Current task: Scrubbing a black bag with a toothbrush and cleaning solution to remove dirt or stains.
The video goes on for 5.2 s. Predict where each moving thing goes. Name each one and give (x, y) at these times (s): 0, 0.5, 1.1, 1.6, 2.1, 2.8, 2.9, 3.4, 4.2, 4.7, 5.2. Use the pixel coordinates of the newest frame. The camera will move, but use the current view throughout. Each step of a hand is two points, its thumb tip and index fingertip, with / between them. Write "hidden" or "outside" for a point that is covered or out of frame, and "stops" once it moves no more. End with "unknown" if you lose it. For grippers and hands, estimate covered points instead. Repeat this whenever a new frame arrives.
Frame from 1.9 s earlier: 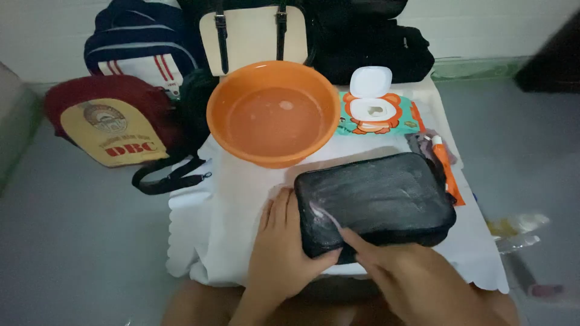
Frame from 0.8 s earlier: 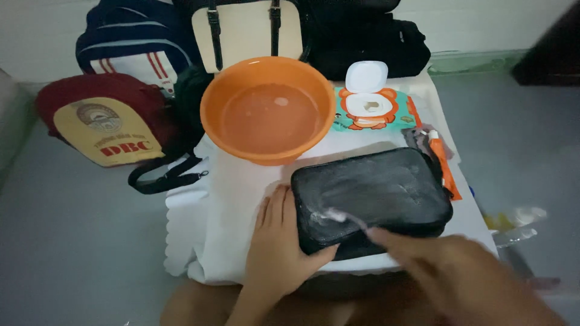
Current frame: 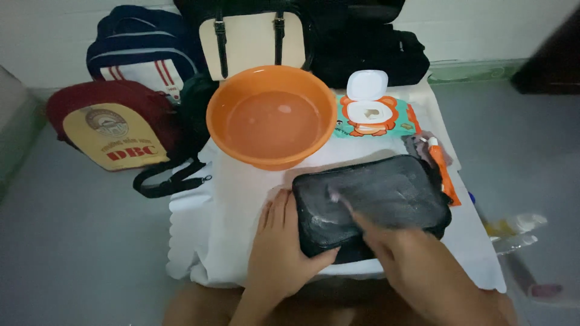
pink and white toothbrush: (351, 211) (350, 212) (361, 235) (366, 236) (371, 237) (427, 195) (414, 193) (415, 195) (444, 225) (452, 225) (463, 212)
right hand: (377, 248)/(352, 223) (377, 249)/(353, 225) (405, 290)/(366, 239) (402, 286)/(372, 241) (400, 279)/(374, 246) (454, 229)/(436, 208) (436, 227)/(420, 203) (437, 224)/(422, 203) (477, 262)/(453, 240) (491, 262)/(459, 243) (497, 250)/(470, 221)

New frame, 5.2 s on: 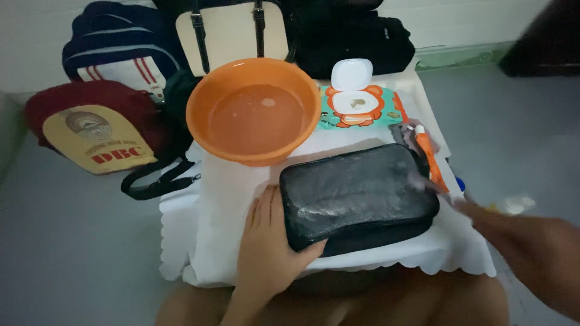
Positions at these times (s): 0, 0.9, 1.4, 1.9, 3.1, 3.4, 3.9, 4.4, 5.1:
pink and white toothbrush: (449, 199) (456, 212) (392, 229) (324, 247) (327, 256) (318, 247) (320, 242) (319, 242) (321, 253)
right hand: (482, 235)/(456, 208) (486, 249)/(465, 225) unknown

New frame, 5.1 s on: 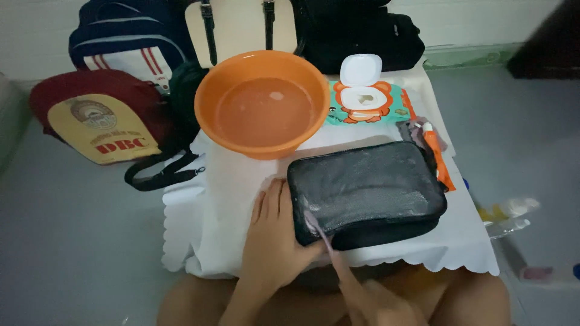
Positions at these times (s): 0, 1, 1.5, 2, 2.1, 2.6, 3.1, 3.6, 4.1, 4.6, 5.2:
pink and white toothbrush: (329, 247) (320, 230) (325, 229) (330, 228) (331, 228) (359, 230) (349, 226) (436, 205) (344, 225) (448, 208) (376, 224)
right hand: (353, 293)/(337, 248) (340, 277)/(333, 233) unknown

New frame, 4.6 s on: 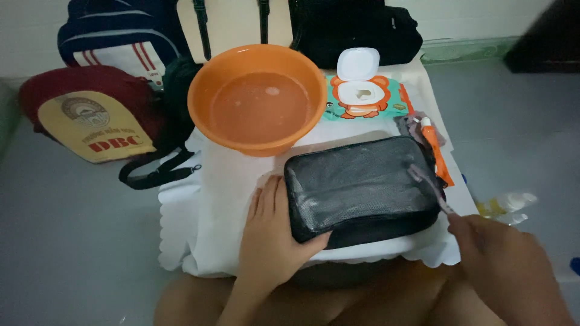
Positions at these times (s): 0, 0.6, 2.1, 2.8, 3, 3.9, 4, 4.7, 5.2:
pink and white toothbrush: (442, 203) (370, 220) (400, 190) (418, 171) (355, 196) (349, 173) (326, 187) (332, 168) (339, 169)
right hand: (456, 225)/(457, 240) (389, 240)/(384, 249) (415, 222)/(399, 188) (429, 206)/(416, 181) (379, 234)/(351, 195) (372, 209)/(349, 179) (357, 219)/(329, 186) (359, 203)/(335, 178) (365, 205)/(338, 178)

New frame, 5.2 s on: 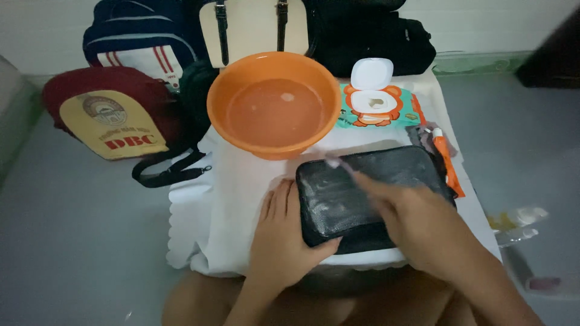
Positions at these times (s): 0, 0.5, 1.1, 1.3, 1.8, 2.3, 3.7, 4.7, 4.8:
pink and white toothbrush: (352, 173) (332, 199) (342, 179) (330, 190) (322, 187) (340, 181) (367, 179) (403, 175) (434, 167)
right hand: (377, 209)/(350, 182) (363, 231)/(333, 206) (370, 214)/(350, 183) (362, 223)/(336, 184) (351, 220)/(331, 188) (364, 220)/(340, 180) (387, 212)/(370, 185) (424, 204)/(409, 180) (451, 197)/(436, 178)

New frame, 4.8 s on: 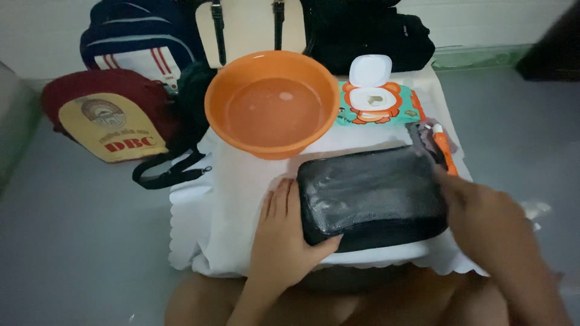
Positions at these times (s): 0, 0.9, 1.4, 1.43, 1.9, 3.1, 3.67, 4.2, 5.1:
pink and white toothbrush: (433, 165) (346, 199) (339, 196) (337, 198) (337, 198) (336, 191) (330, 186) (331, 185) (339, 188)
right hand: (451, 195)/(436, 176) (369, 221)/(357, 210) (362, 218)/(348, 202) (363, 221)/(346, 204) (363, 218)/(349, 207) (356, 215)/(344, 198) (349, 209)/(334, 195) (348, 206)/(338, 191) (354, 209)/(343, 195)

